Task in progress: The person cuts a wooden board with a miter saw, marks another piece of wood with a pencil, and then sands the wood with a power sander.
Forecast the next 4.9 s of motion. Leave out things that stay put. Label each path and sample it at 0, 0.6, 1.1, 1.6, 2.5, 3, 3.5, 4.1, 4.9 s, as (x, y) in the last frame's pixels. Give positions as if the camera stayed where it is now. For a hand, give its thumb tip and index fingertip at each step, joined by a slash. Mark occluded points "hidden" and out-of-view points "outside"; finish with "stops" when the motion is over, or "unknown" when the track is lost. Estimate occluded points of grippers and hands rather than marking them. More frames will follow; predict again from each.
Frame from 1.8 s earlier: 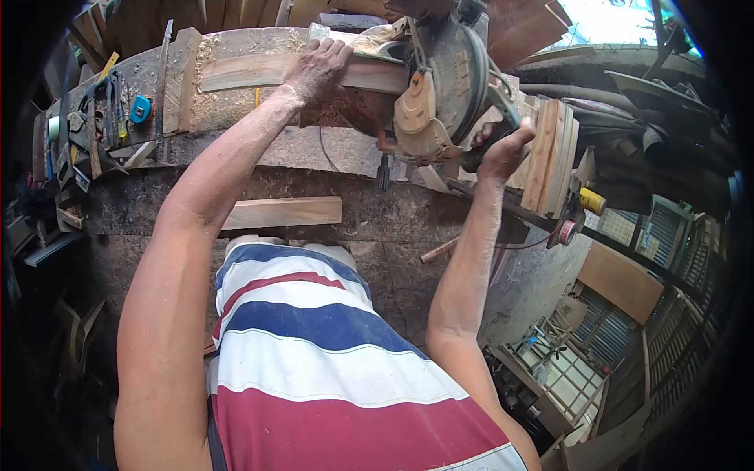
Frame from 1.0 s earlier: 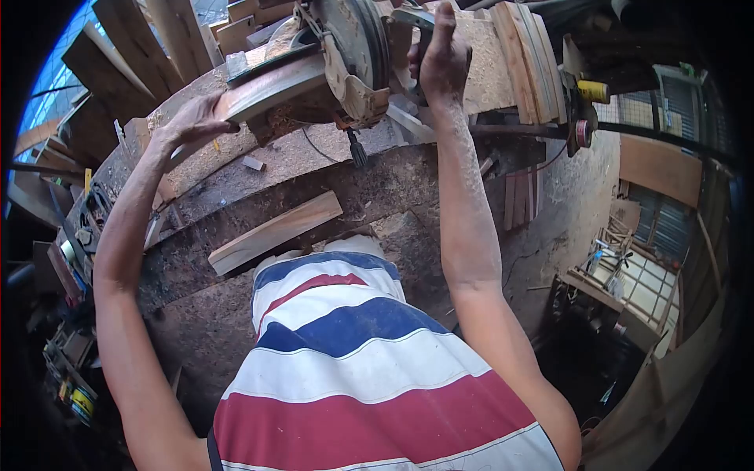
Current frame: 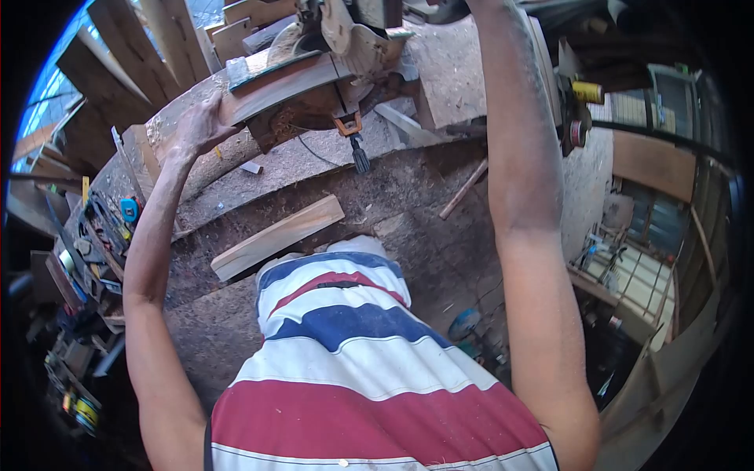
miter saw: (359, 21) (347, 36) (348, 42) (354, 47) (353, 35) (353, 28) (352, 45) (347, 61) (351, 67)
short pale wooden board: (250, 99) (241, 106) (239, 108) (243, 106) (239, 105) (236, 104) (231, 109) stops
left hand: (236, 127)/(219, 98) (253, 119)/(225, 102) (251, 119)/(224, 102) (253, 118)/(226, 100) (322, 97)/(309, 77) (286, 102)/(269, 61) (282, 97)/(267, 63) (279, 100)/(268, 61) (269, 87)/(269, 65)
right hand: outside outside/(427, 28) outside/(427, 26) (459, 13)/(431, 28) (526, 49)/(497, 52) outside/(424, 17) (462, 24)/(428, 46) (455, 61)/(423, 73) (447, 78)/(421, 84)

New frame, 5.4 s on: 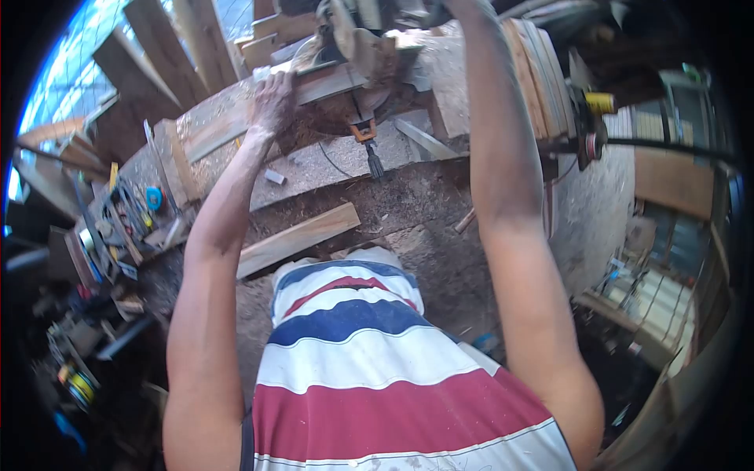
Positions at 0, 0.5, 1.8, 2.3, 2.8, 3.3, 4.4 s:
miter saw: (363, 26) (367, 11) (358, 17) stops
short pale wooden board: (265, 108) (273, 106) (309, 128) (322, 225) (341, 248) (339, 248) (311, 252)
small pale wood offcut: (363, 73) hidden (395, 138) (353, 279) (331, 357) hidden hidden
left hand: (302, 98)/(293, 71) (304, 109)/(295, 65) (301, 136)/(316, 95) (312, 223)/(327, 186) (355, 263)/(375, 237) (355, 258)/(372, 230) (322, 256)/(319, 225)
right hand: outside outside (387, 153)/(408, 132) (396, 339)/(398, 339) (342, 347)/(341, 348) (400, 323)/(390, 321) (391, 320)/(387, 319)

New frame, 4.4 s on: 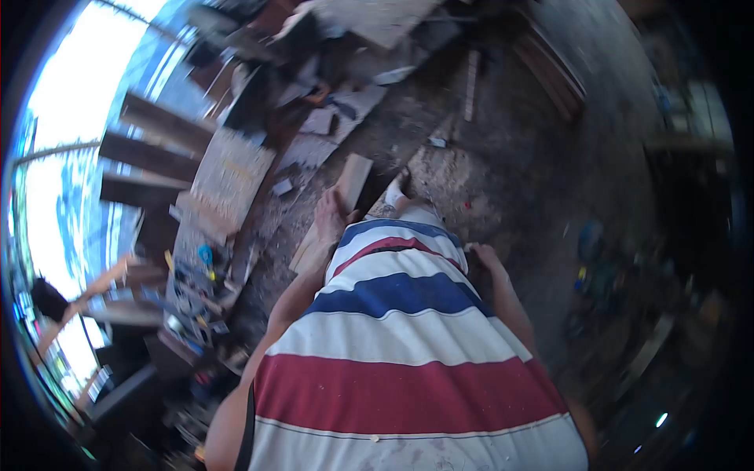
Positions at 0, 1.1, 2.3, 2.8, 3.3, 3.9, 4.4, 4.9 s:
short pale wooden board: (333, 210) (334, 225) (350, 214) (415, 81) outside outside stops
left hand: (357, 213)/(337, 188) (334, 205)/(321, 204) (351, 214)/(344, 203) (339, 192)/(314, 185) (361, 286)/(362, 287) (421, 291)/(422, 293) (455, 294)/(456, 291) (497, 302)/(497, 295)
right hand: (470, 245)/(468, 246) (303, 258)/(309, 257) (399, 167)/(375, 142) (462, 111)/(461, 80) outside (347, 46)/(339, 60) (455, 470)/outside outside

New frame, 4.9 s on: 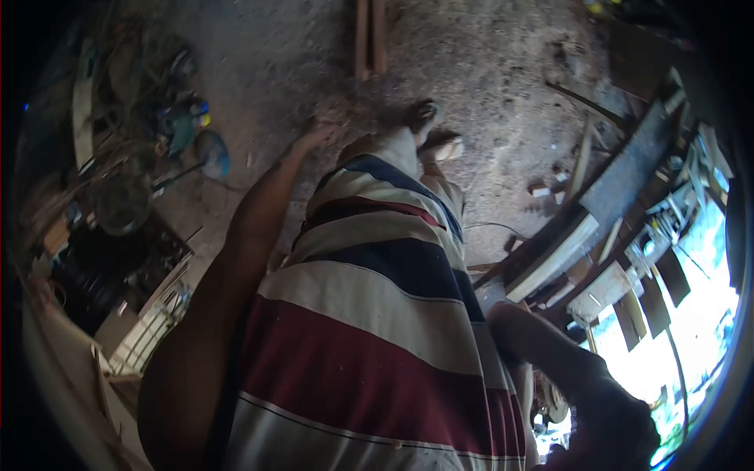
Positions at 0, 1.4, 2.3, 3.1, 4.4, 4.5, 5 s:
long reddish wooden board: (379, 35) (401, 49) (488, 190) (552, 196) (607, 283) (607, 288) (605, 300)
left hand: (339, 130)/(338, 130) (407, 89)/(405, 98) (545, 75)/(545, 97) (644, 132)/(635, 162) (646, 266)/(632, 253) (639, 288)/(639, 270) (588, 319)/(602, 319)
right hand: (620, 424)/(668, 338) (404, 67)/(401, 81) (474, 343)/(466, 325) (505, 334)/(506, 319) (537, 358)/(533, 351) (539, 355)/(535, 348) (546, 357)/(542, 355)

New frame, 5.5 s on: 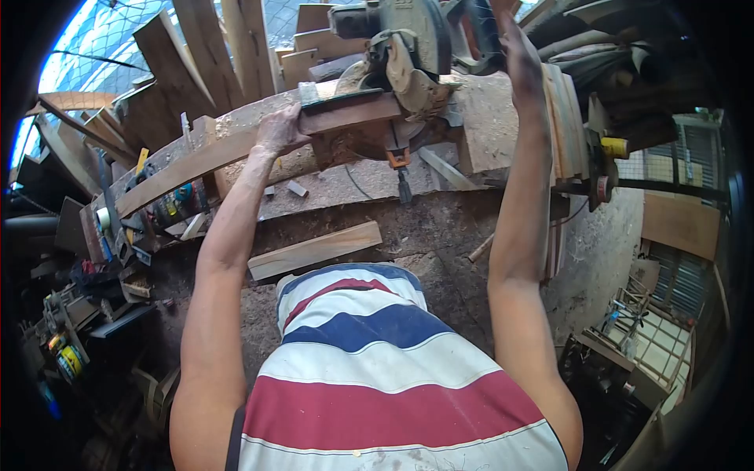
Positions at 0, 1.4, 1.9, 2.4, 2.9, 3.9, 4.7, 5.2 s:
miter saw: (412, 47) (415, 75) (413, 75) (409, 79) (411, 83) (412, 90) stops
right hand: (510, 19)/(493, 23) (492, 46)/(467, 68) (497, 53)/(470, 78) (497, 67)/(471, 90) (496, 74)/(471, 95) (494, 87)/(468, 105) (491, 96)/(468, 107) (490, 101)/(467, 112)

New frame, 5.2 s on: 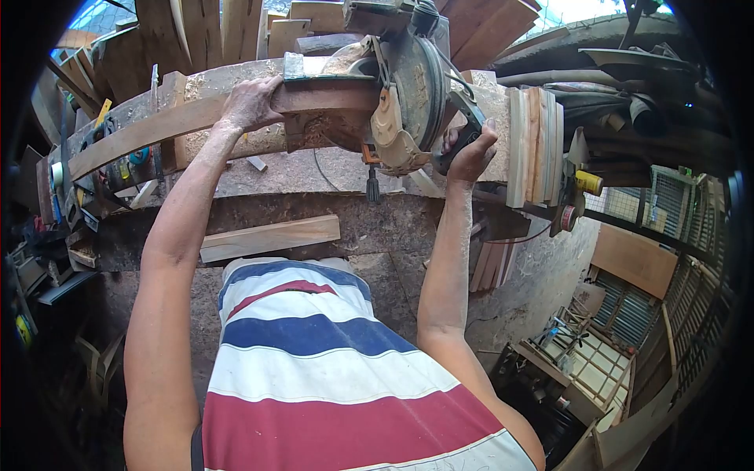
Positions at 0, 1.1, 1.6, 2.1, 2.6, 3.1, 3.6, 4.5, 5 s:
miter saw: (410, 92) (409, 97) (409, 98) (404, 102) (425, 50) (430, 43) stops
long reddish wooden board: (217, 111) (217, 112) (217, 111) (216, 111) (222, 108) (225, 122) (226, 120) (213, 134) (261, 132)
left hand: (285, 115)/(283, 77) (285, 116)/(282, 76) (286, 116)/(282, 76) (285, 115)/(282, 75) (287, 115)/(284, 76) (272, 139)/(261, 111) (278, 134)/(260, 109) (267, 148)/(252, 121) (307, 145)/(304, 114)
right hand: (493, 122)/(464, 127) (490, 128)/(458, 134) (489, 129)/(457, 135) (473, 145)/(444, 144) (528, 4)/(503, 20) (390, 130)/(397, 123) (366, 108)/(383, 107) (383, 143)/(409, 140) (409, 151)/(412, 148)

